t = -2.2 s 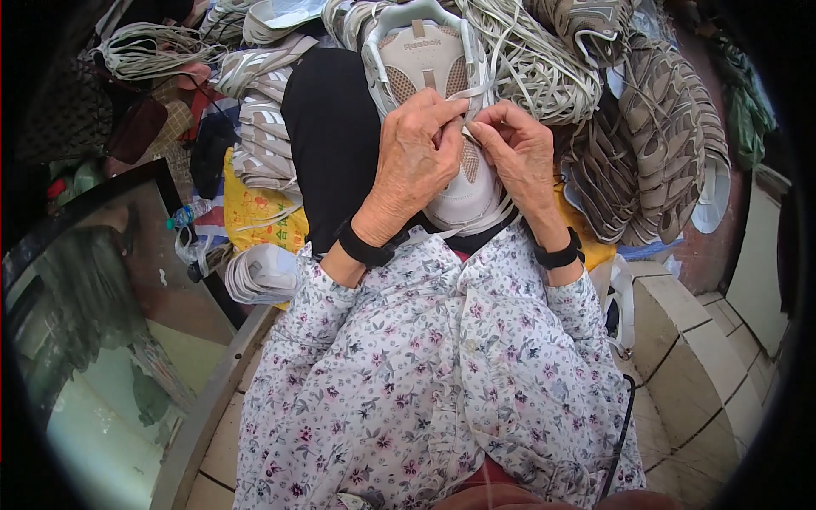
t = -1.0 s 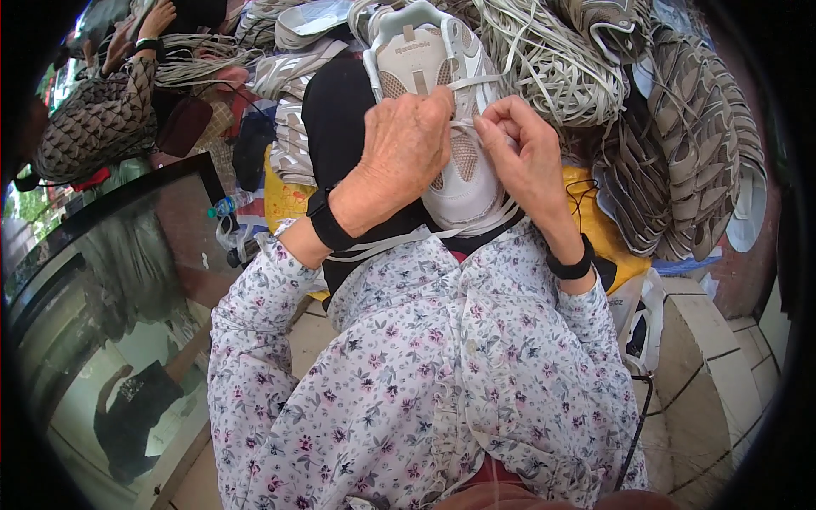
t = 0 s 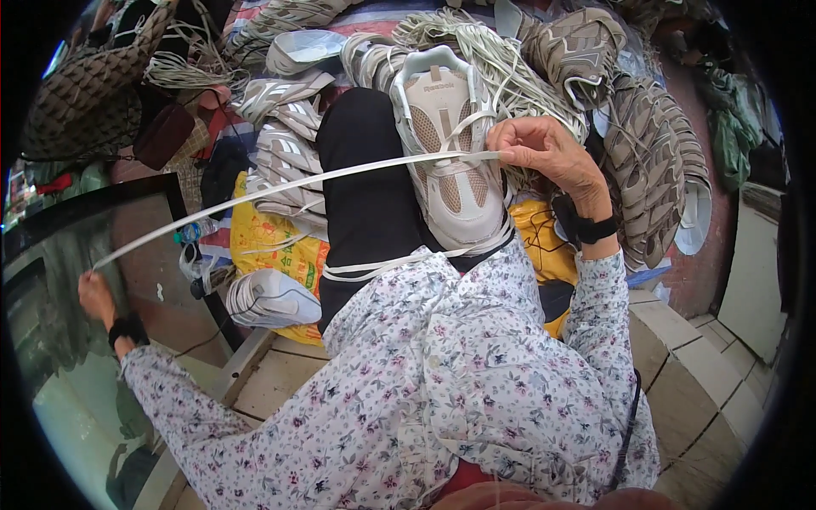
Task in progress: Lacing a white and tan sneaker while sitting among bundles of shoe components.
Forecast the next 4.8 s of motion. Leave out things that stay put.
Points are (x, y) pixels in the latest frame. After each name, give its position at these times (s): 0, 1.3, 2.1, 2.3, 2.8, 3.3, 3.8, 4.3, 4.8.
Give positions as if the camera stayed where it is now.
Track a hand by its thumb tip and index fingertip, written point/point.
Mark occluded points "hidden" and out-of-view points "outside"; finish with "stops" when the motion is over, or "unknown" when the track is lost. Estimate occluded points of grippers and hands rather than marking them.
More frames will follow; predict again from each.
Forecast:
white and tan sneaker: (450, 150) (411, 148) (408, 147) (409, 144) (409, 146) (413, 148) (416, 139) (420, 133) (416, 142)
flat white shoelace: (402, 161) (409, 151) (381, 147) (346, 124) (322, 140) (324, 151) (306, 148) (298, 106) (289, 175)
left hand: (92, 274)/(89, 272) (371, 157)/(371, 162) (265, 153)/(265, 181) (89, 130)/(104, 118) (58, 259)/(58, 248) (66, 306)/(63, 293) (63, 337)/(56, 324) unknown
right hand: (502, 156)/(507, 162) (450, 122)/(446, 118) (465, 131)/(459, 126) (430, 164)/(422, 152) (414, 144)/(420, 144) (407, 149)/(407, 149) (409, 149)/(393, 134) (430, 120)/(428, 111) (450, 98)/(435, 92)

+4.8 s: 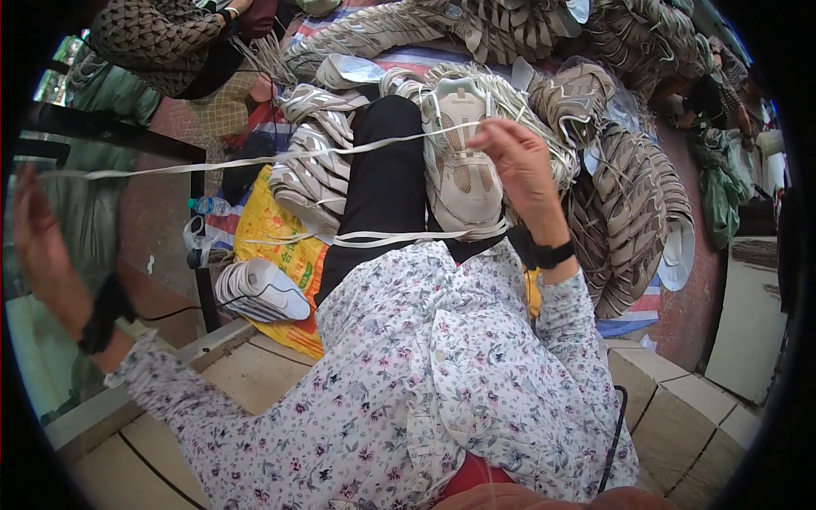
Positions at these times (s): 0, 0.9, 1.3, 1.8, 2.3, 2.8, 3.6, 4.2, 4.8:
white and tan sneaker: (463, 158) (442, 162) (449, 161) (455, 159) (456, 160) (456, 161) (461, 159) (443, 166) (457, 152)
flat white shoelace: (389, 142) (449, 173) (452, 165) (458, 164) (470, 172) (470, 174) (468, 169) (468, 182) (443, 164)
right hand: (494, 128)/(483, 123) (681, 311)/(685, 308) (569, 180)/(559, 176) (489, 159)/(485, 162) (495, 161)/(490, 163) (484, 165)/(483, 165) (473, 167)/(477, 170) (478, 174)/(479, 176) (475, 183)/(477, 172)

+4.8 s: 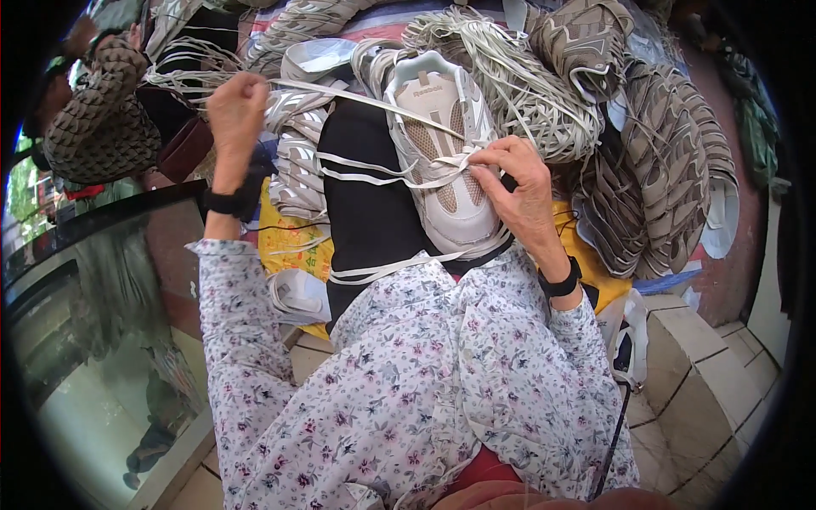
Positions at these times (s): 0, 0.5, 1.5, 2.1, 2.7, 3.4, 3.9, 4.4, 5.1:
flat white shoelace: (440, 156) (433, 158) (437, 140) (446, 145) (430, 142) (448, 144) (471, 141) (436, 139) (448, 138)
left hand: (268, 83)/(270, 80) (264, 119)/(265, 116) (142, 181)/(142, 178) (75, 267)/(73, 268) (423, 160)/(418, 159) (417, 155)/(415, 153) (447, 153)/(443, 143) (284, 126)/(283, 121) (424, 142)/(420, 136)
right hand: (479, 171)/(479, 158) (477, 171)/(478, 160) (497, 138)/(491, 135) (500, 122)/(493, 116) (451, 143)/(446, 140) (491, 108)/(484, 108) (558, 86)/(553, 73) (469, 129)/(468, 124) (472, 125)/(473, 123)

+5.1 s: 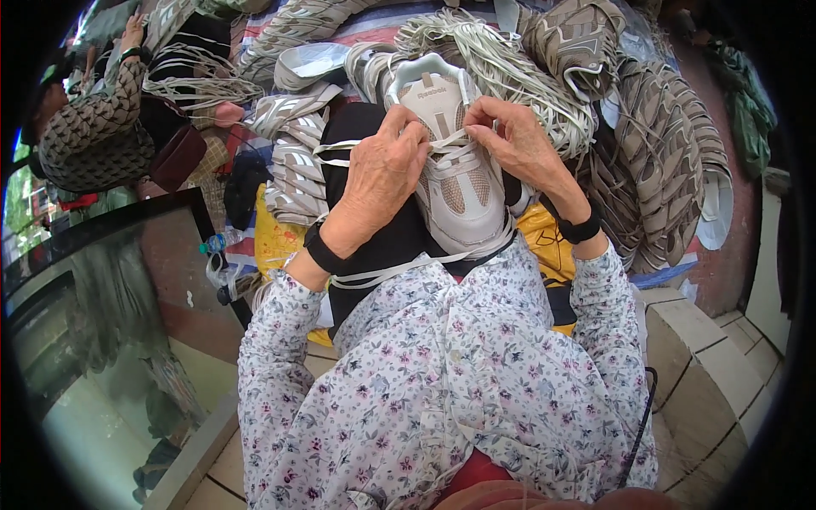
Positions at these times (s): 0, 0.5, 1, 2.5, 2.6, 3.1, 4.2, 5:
left hand: (424, 145)/(420, 140) (426, 152)/(429, 139) (419, 158)/(419, 146) (438, 172)/(433, 160) (438, 169)/(433, 158) (425, 172)/(421, 163) (422, 162)/(428, 149) (396, 142)/(399, 163)
right hand: (470, 128)/(471, 126) (464, 115)/(459, 116) (609, 62)/(593, 50) (450, 161)/(455, 156) (451, 158)/(454, 151) (459, 138)/(458, 133) (474, 112)/(468, 106) (507, 123)/(503, 110)

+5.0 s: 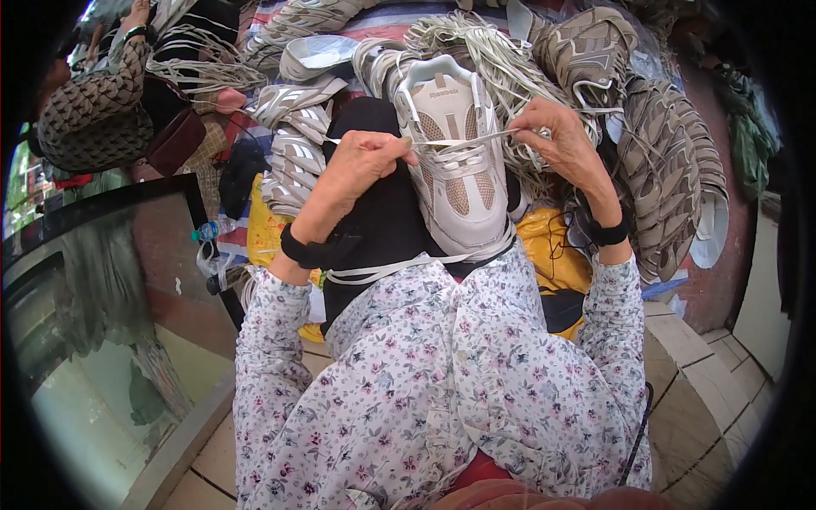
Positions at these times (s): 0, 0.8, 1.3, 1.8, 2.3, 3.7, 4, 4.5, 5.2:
flat white shoelace: (454, 144) (452, 142) (450, 144) (448, 139) (451, 142) (430, 148) (427, 150) (420, 151) (462, 146)
left hand: (406, 140)/(406, 161) (177, 223)/(180, 210) (114, 300)/(110, 285) (206, 170)/(214, 153) (405, 139)/(409, 146) (418, 150)/(414, 160) (418, 148)/(414, 157) (411, 145)/(409, 151) (458, 121)/(461, 112)
right hand: (517, 130)/(514, 117) (658, 90)/(648, 73) (745, 192)/(744, 185) (565, 121)/(558, 116) (497, 129)/(496, 132) (436, 135)/(432, 127) (435, 140)/(430, 131) (434, 141)/(426, 134) (482, 130)/(485, 135)

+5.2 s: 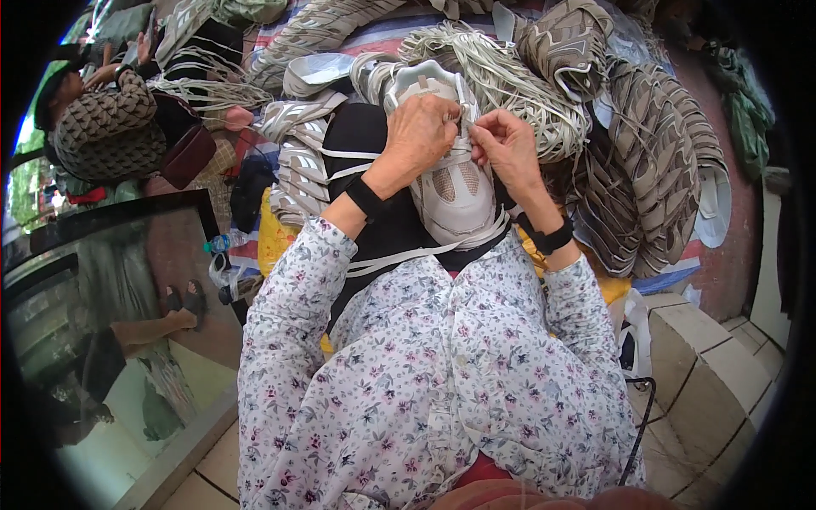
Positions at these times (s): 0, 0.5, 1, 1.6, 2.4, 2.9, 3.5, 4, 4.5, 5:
white and tan sneaker: (441, 154) (434, 155) (436, 157) (447, 157) (461, 154) (464, 153) (455, 155) stops
flat white shoelace: (456, 147) (462, 134) (459, 136) (423, 144) (420, 136) (422, 141) (438, 144) (452, 132) stops
left hand: (449, 121)/(451, 112) (446, 123)/(445, 123) (446, 128)/(447, 129) (352, 116)/(355, 116) (138, 226)/(137, 225) (223, 170)/(230, 160) (402, 160)/(405, 172) (400, 139)/(403, 123) (416, 129)/(416, 122) (432, 145)/(425, 139)
right hand: (473, 128)/(476, 132) (521, 104)/(522, 109) (618, 107)/(621, 102) (453, 142)/(449, 137) (477, 134)/(474, 129) (471, 127)/(472, 122) (476, 103)/(473, 102) (648, 39)/(642, 33) (480, 135)/(474, 127) (471, 135)/(463, 123)

